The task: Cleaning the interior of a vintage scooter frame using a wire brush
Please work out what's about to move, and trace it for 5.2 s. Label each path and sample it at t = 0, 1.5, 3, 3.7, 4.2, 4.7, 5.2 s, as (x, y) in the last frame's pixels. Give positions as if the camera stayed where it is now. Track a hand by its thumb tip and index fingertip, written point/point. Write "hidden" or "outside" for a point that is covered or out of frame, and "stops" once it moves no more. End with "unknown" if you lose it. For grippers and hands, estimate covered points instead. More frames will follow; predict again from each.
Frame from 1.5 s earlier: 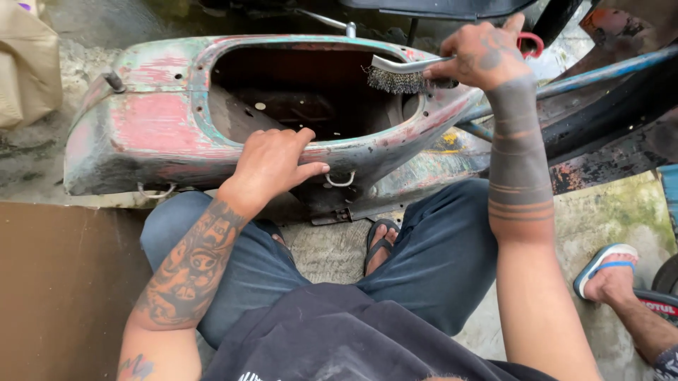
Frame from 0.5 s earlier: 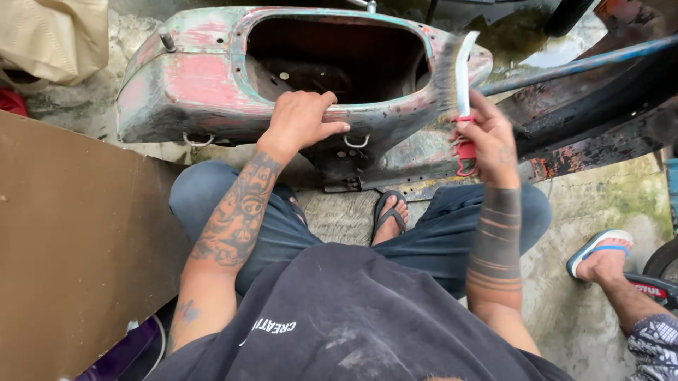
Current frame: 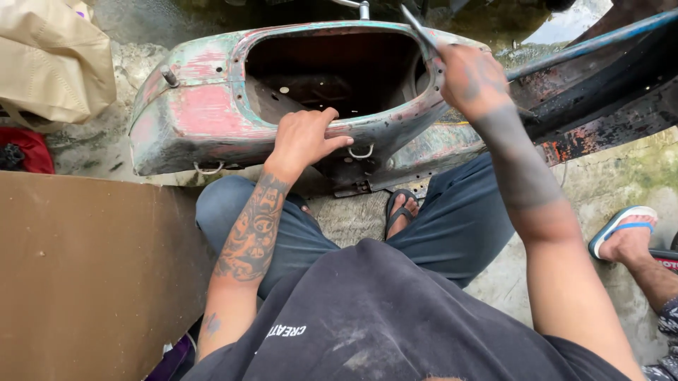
wire brush with red handle: (436, 51) (477, 52) (458, 38) (446, 26) (454, 31) (440, 18) (445, 21)
right hand: (446, 70)/(437, 52) (486, 59)/(483, 31) (464, 48)/(459, 35) (457, 37)/(454, 19) (458, 40)/(452, 28) (449, 30)/(447, 14) (455, 35)/(456, 16)

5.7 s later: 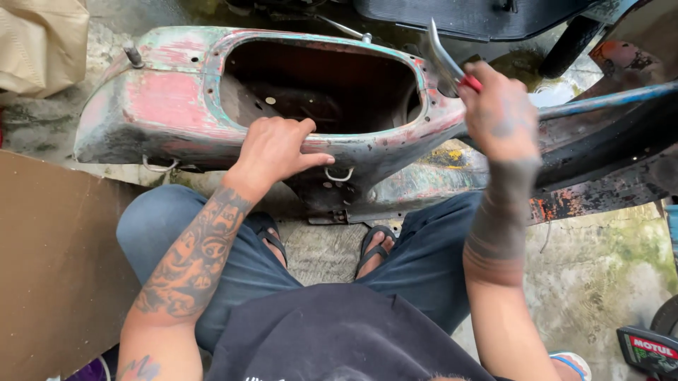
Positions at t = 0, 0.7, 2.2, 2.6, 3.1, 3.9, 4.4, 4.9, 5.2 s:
wire brush with red handle: (461, 75) (458, 61) (449, 50) (457, 60) (448, 50) (473, 85) (467, 77) (454, 65) (469, 84)
right hand: (465, 85)/(466, 77) (463, 76)/(466, 66) (453, 69)/(459, 56) (462, 77)/(467, 64) (455, 71)/(460, 59) (474, 97)/(478, 85) (467, 87)/(468, 77) (457, 84)/(461, 72) (475, 98)/(473, 93)

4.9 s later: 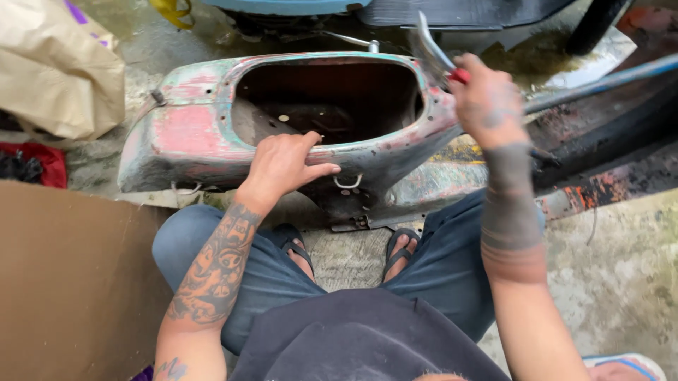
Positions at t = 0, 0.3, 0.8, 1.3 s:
wire brush with red handle: (449, 67) (464, 83) stops
right hand: (454, 85)/(458, 72) (471, 97)/(470, 92) stops

